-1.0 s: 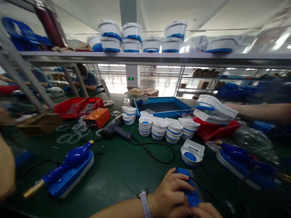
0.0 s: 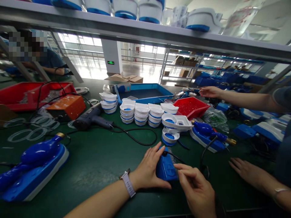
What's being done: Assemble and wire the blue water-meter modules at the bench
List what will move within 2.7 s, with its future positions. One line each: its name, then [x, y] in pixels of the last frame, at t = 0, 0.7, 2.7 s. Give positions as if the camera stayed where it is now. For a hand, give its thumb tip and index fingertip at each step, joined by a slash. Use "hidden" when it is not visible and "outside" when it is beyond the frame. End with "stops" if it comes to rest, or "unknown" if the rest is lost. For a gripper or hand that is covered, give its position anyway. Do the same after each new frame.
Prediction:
blue module box with black cable: [166, 165] hidden [172, 158]

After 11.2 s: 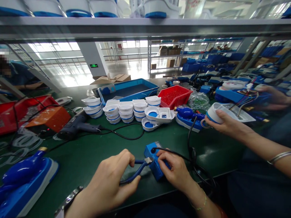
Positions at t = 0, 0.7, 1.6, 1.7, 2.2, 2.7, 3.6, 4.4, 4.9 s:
blue-handled cutting pliers: [138, 168] [144, 174] [142, 172] [142, 171] [141, 169] [141, 167] [138, 167] [140, 170] [138, 166]
left hand: [136, 175]/[133, 171] [140, 181]/[140, 179] [141, 187]/[135, 174] [140, 186]/[135, 174] [138, 179]/[135, 172] [140, 172]/[135, 167] [136, 172]/[131, 170] [136, 183]/[133, 174] [136, 171]/[133, 167]

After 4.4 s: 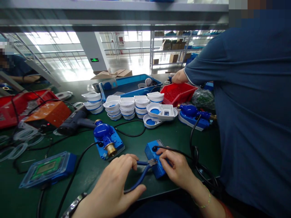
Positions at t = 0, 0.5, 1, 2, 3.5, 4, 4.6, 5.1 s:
blue module box with black cable: [156, 158] [156, 158] [157, 158] [158, 158] [155, 158] [153, 157] [150, 156] [151, 155]
blue-handled cutting pliers: [143, 170] [141, 165] [141, 163] [149, 170] [137, 171] [139, 170] [138, 167] [139, 165]
left hand: [139, 183]/[136, 173] [139, 171]/[135, 167] [139, 170]/[133, 165] [145, 180]/[144, 177] [130, 180]/[125, 179] [136, 181]/[130, 175] [136, 178]/[134, 174] [135, 175]/[132, 171]
right hand: [162, 157]/[161, 163] [162, 158]/[161, 163] [163, 158]/[161, 163] [164, 159]/[163, 164] [158, 161]/[158, 157] [160, 155]/[159, 161] [158, 155]/[155, 160] [158, 154]/[155, 158]

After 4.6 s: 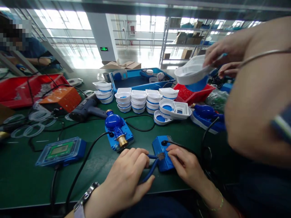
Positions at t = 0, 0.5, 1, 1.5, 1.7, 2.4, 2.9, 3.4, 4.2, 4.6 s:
blue-handled cutting pliers: [152, 163] [153, 161] [150, 159] [153, 162] [157, 166] [151, 162] [155, 164] [154, 160] [140, 160] [135, 164]
left hand: [150, 173]/[148, 169] [149, 171]/[146, 166] [149, 165]/[145, 159] [152, 167]/[148, 166] [150, 169]/[150, 170] [148, 170]/[146, 164] [153, 169]/[152, 164] [153, 163]/[152, 158] [139, 166]/[136, 157] [136, 172]/[133, 161]
right hand: [172, 154]/[168, 158] [172, 152]/[168, 157] [172, 152]/[168, 157] [161, 163]/[165, 152] [161, 163]/[165, 150] [163, 164]/[166, 151] [163, 164]/[166, 153] [164, 164]/[167, 153] [164, 165]/[161, 153] [165, 155]/[159, 156]

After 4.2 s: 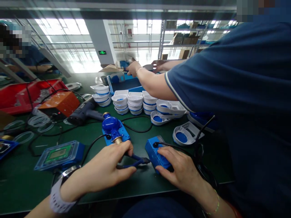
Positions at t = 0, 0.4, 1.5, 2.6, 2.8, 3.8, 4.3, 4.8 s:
blue module box with black cable: [158, 154] [155, 153] [163, 148] [163, 146] [165, 143] [165, 146] [159, 143] [161, 143]
blue-handled cutting pliers: [135, 161] [132, 165] [131, 154] stops
left hand: [133, 166]/[131, 158] [133, 173]/[130, 162] [170, 158]/[166, 145] [162, 145]/[157, 160] [160, 143]/[156, 159] [161, 151]/[164, 141] [162, 152]/[161, 150] [163, 150]/[160, 151]
right hand: [160, 165]/[156, 153] [159, 155]/[154, 156] [173, 163]/[167, 159] [167, 153]/[164, 142] [170, 150]/[166, 141] [176, 145]/[174, 147] [166, 147]/[165, 150] [167, 148]/[167, 152]

